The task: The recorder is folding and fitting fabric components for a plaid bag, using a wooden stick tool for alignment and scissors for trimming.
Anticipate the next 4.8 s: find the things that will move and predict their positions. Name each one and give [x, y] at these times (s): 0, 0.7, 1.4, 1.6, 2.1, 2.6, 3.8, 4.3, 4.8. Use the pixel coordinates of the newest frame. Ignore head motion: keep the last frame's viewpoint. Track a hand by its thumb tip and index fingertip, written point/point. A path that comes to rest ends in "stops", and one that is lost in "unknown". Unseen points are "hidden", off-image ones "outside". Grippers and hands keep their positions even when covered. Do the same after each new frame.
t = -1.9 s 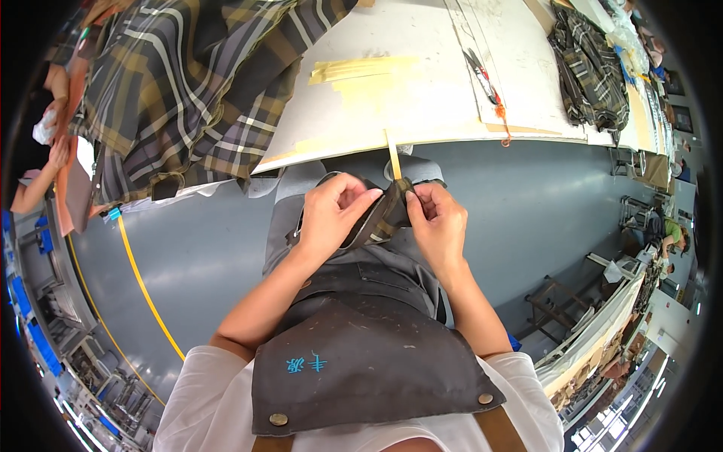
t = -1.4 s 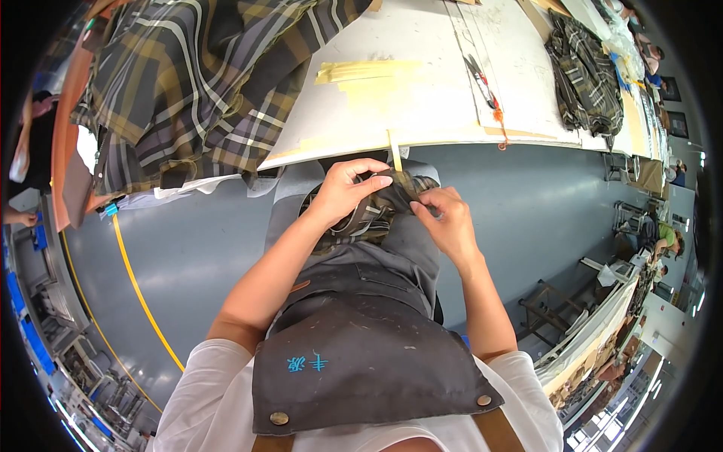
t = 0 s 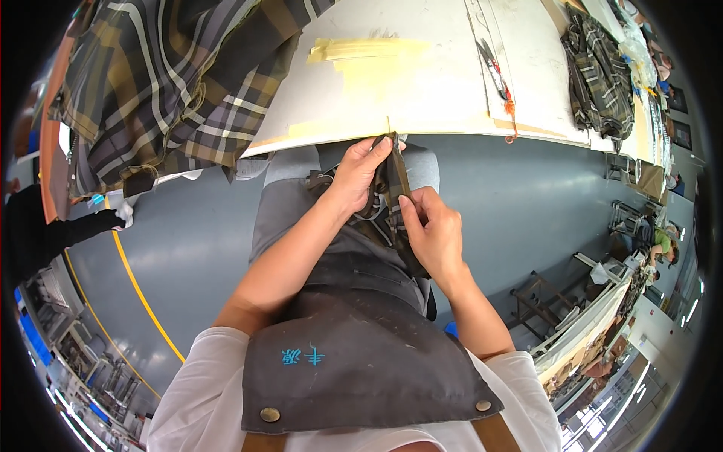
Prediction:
plaid fabric bag piece with zipper: [384, 206] [396, 215] [397, 211] [397, 211] [393, 212] stops
right hand: [406, 200]/[413, 204] [416, 158]/[412, 168] [405, 155]/[402, 150] [403, 160]/[404, 150] [401, 167]/[403, 141] [403, 151]/[407, 137] [405, 146]/[410, 143] [407, 140]/[405, 147] [401, 164]/[415, 154]

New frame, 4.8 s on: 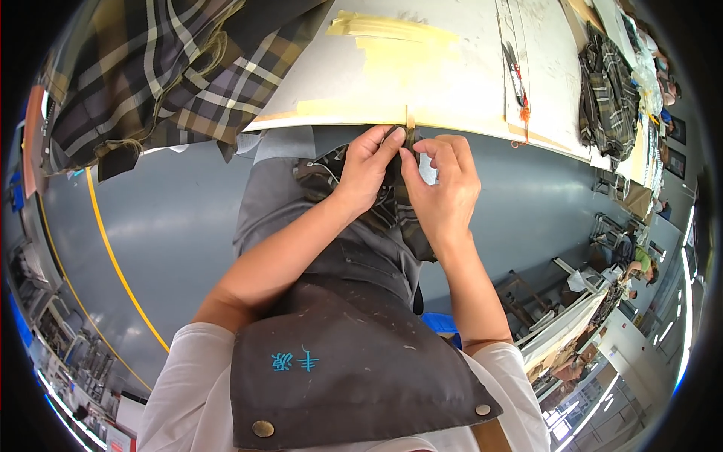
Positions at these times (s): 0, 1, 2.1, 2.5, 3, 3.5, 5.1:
right hand: [408, 156]/[425, 147] [417, 143]/[431, 144] [419, 136]/[422, 137] [407, 145]/[414, 138] [418, 130]/[414, 138] [408, 130]/[411, 133] [403, 144]/[417, 158]

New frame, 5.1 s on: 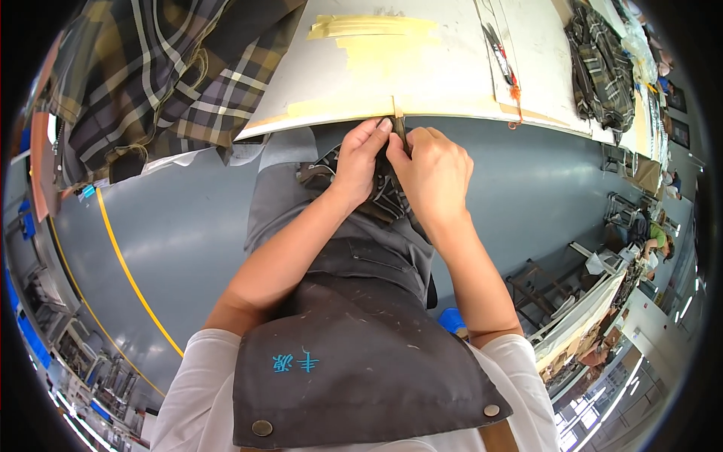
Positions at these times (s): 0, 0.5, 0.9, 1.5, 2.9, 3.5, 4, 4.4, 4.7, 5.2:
plaid fabric bag piece with zipper: [387, 190] [390, 188] [382, 192] [396, 197] [381, 230] [389, 228] stops
left hand: [386, 125]/[399, 115] [384, 124]/[397, 116] [378, 123]/[393, 129] [368, 166]/[378, 159] [357, 282]/[357, 225] [361, 282]/[356, 215] [362, 272]/[356, 213] [370, 273]/[359, 213] [369, 267]/[362, 213] [376, 268]/[368, 203]
right hand: [397, 137]/[413, 149] [397, 150]/[413, 162] [381, 176]/[394, 174] [385, 215]/[388, 209] [384, 282]/[392, 280] [394, 283]/[403, 278] [389, 287]/[399, 280] [392, 282]/[405, 272] [391, 279]/[404, 269] [400, 264]/[413, 258]

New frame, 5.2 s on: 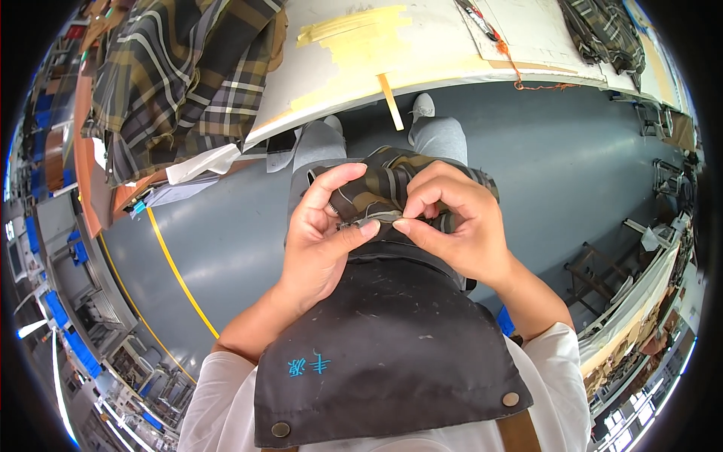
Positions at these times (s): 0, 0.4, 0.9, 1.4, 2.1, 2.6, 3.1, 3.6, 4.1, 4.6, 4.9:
plaid fabric bag piece with zipper: [387, 184] [389, 183] [384, 185] [380, 185] [381, 186] [401, 166] [393, 151] [397, 151] [401, 155] [396, 170] [414, 179]
left hand: [379, 229]/[364, 169] [381, 225]/[368, 167] [361, 199]/[362, 166] [379, 220]/[366, 166] [384, 220]/[370, 161] [382, 212]/[373, 158] [388, 197]/[369, 152] [387, 193]/[365, 147] [372, 174]/[364, 143] [405, 204]/[396, 148] [413, 219]/[411, 165]
right hand: [404, 224]/[413, 215] [405, 214]/[415, 205] [402, 218]/[406, 216] [396, 209]/[411, 215] [398, 198]/[406, 191] [411, 211]/[414, 195] [419, 197]/[416, 182] [423, 182]/[423, 174] [414, 195]/[411, 188] [425, 194]/[425, 180] [438, 213]/[440, 200]

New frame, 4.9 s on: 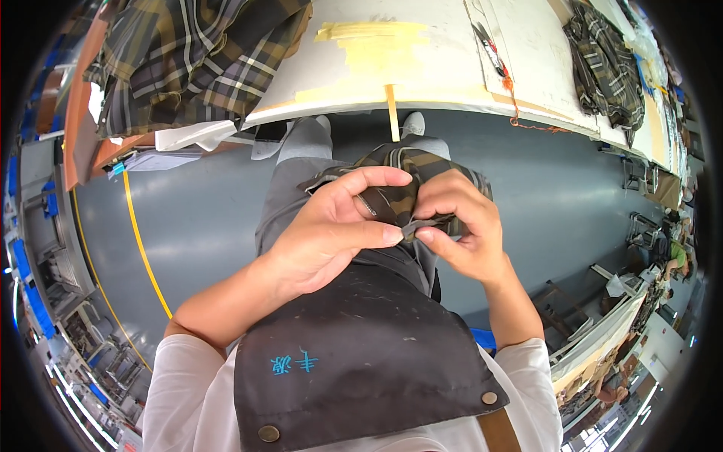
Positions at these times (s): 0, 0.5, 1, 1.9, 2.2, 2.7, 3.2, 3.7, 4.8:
plaid fabric bag piece with zipper: [402, 190] [403, 187] [407, 195] [424, 179] [425, 181] [418, 178] [414, 170] [419, 176] [420, 177]
left hand: [396, 228]/[401, 176] [407, 238]/[423, 196] [419, 227]/[426, 175] [398, 199]/[400, 168] [395, 206]/[400, 171] [392, 226]/[395, 177] [383, 219]/[387, 167] [391, 227]/[398, 147] [425, 235]/[415, 222]
right hand: [418, 227]/[424, 214] [428, 253]/[431, 223] [421, 235]/[429, 189] [427, 228]/[431, 225] [434, 240]/[445, 232] [407, 248]/[428, 234] [406, 245]/[424, 231] [442, 202]/[446, 165] [509, 69]/[505, 70]

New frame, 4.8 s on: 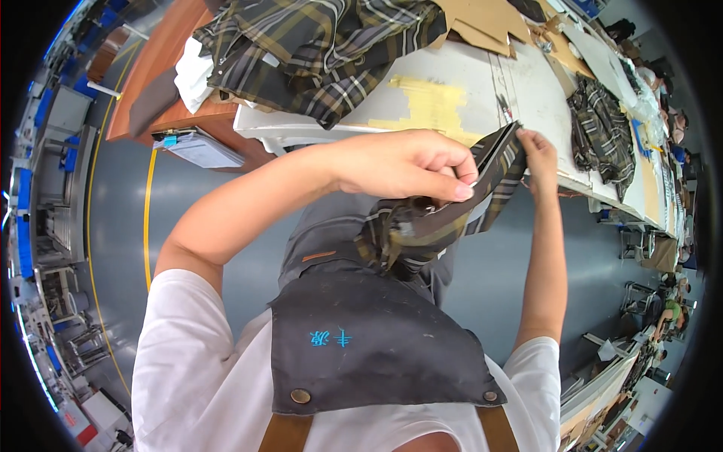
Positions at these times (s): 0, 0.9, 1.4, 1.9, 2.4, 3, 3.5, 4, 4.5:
plaid fabric bag piece with zipper: [441, 215] [267, 32] [316, 31] stops
plaid fabric bag piece with zipper: [603, 130] [613, 143] [601, 128] [616, 125] [543, 214] [470, 191] [465, 210] [485, 218] [464, 260]
left hand: [467, 198]/[457, 199] outside [340, 18]/[362, 10] [472, 150]/[487, 146] [503, 166]/[496, 158] [418, 193]/[428, 182] [421, 228]/[432, 222] [402, 232]/[418, 211] [466, 268]/[455, 264]
right hand: [518, 130]/[515, 132] [589, 152]/[597, 150] [582, 125]/[589, 126] [650, 128]/[649, 128] [597, 220]/[595, 200] [505, 209]/[505, 207] [507, 211]/[508, 210] [571, 223]/[564, 216] [543, 199]/[557, 173]

